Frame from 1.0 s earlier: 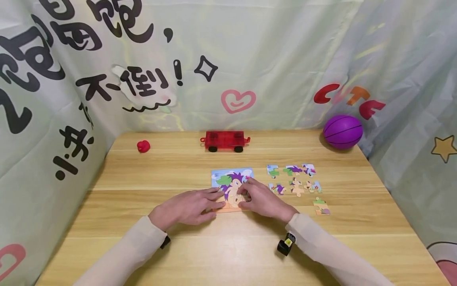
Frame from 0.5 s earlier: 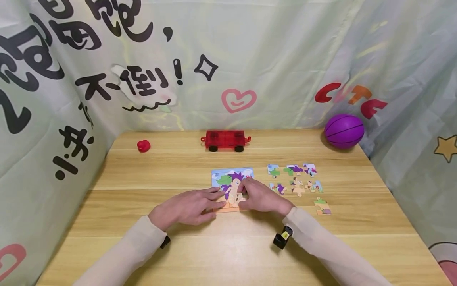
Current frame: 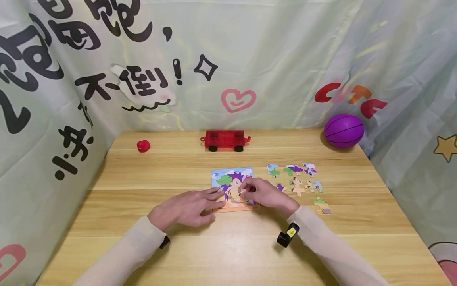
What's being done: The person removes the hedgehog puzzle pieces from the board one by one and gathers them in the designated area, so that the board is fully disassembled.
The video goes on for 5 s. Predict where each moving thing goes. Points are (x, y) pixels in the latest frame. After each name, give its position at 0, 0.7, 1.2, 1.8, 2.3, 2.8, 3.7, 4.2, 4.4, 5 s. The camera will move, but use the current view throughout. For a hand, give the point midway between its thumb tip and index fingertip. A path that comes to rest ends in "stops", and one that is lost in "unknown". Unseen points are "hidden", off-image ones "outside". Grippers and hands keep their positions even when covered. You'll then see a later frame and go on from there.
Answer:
peach hedgehog-feet puzzle piece: (239, 195) (265, 199) (299, 205) (303, 207) (302, 207) (304, 208) (303, 204) stops
right hand: (244, 196) (271, 195) (307, 202) (311, 203) (309, 208) (312, 209) (310, 204) (325, 183) (316, 182) (255, 188)

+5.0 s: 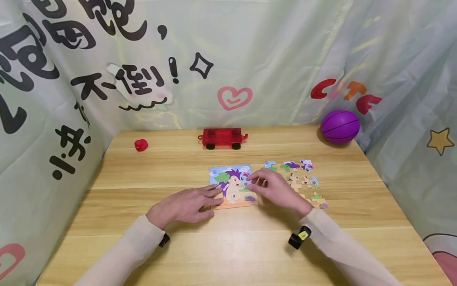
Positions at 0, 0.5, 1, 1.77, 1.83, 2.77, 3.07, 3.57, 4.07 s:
green and orange corner puzzle piece with red spot: hidden (217, 199) (217, 199) (218, 198) (219, 196) (272, 200) (276, 202) stops
left hand: (222, 208) (221, 208) (216, 207) (212, 205) (213, 205) unknown
right hand: (252, 184) (229, 196) (227, 199) (227, 197) (227, 196) (282, 199) (286, 201) (286, 202) (285, 204)

